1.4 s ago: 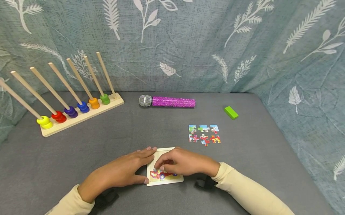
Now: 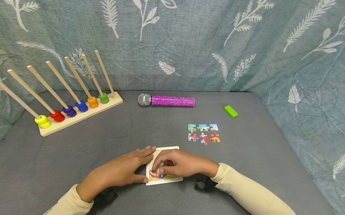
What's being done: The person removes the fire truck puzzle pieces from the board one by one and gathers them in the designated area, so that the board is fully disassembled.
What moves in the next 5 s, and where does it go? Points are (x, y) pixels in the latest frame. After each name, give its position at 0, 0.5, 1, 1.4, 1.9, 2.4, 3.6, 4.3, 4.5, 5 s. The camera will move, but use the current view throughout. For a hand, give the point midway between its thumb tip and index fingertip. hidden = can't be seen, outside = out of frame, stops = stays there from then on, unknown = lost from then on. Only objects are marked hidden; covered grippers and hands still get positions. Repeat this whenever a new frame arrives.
yellow corner puzzle piece with red and white stripes: (154, 175) (153, 175) (153, 176) (153, 177) (154, 178) (154, 180) (164, 171) (181, 163) (187, 162) (192, 157)
right hand: (151, 169) (149, 166) (150, 168) (150, 168) (151, 171) (152, 173) (156, 164) (171, 157) (177, 154) (182, 150)

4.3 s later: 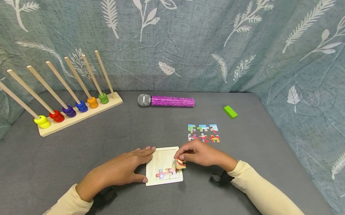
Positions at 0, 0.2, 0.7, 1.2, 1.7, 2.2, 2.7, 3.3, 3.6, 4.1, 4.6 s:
yellow corner puzzle piece with red and white stripes: (181, 164) (187, 162) (192, 158) (193, 152) stops
right hand: (171, 157) (177, 155) (182, 150) (184, 147) (184, 142) (174, 150) (169, 158) (163, 162) (161, 162) (161, 167) (158, 169)

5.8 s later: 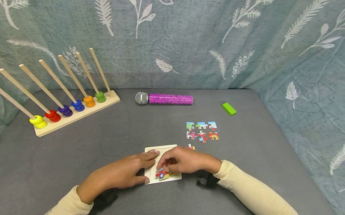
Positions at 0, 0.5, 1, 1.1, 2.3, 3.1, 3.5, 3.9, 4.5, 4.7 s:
puzzle piece with red truck body and blue wheel: (163, 174) (166, 168) (177, 163) (181, 161) (206, 152) (203, 151) (203, 152) (203, 152) hidden hidden
right hand: (156, 167) (159, 162) (170, 157) (173, 156) (197, 147) (197, 145) (190, 144) (187, 146) (175, 156) (171, 158)

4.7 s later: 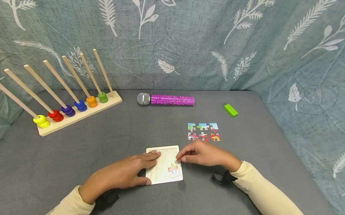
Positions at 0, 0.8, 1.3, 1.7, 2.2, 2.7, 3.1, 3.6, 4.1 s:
corner puzzle piece with truck wheel and yellow tab: (174, 171) (174, 171) (174, 172) (174, 172) (175, 172) (176, 171) (187, 166) (204, 155) (216, 151)
right hand: (173, 159) (167, 163) (166, 164) (165, 164) (165, 169) (167, 165) (177, 160) (195, 149) (206, 145)

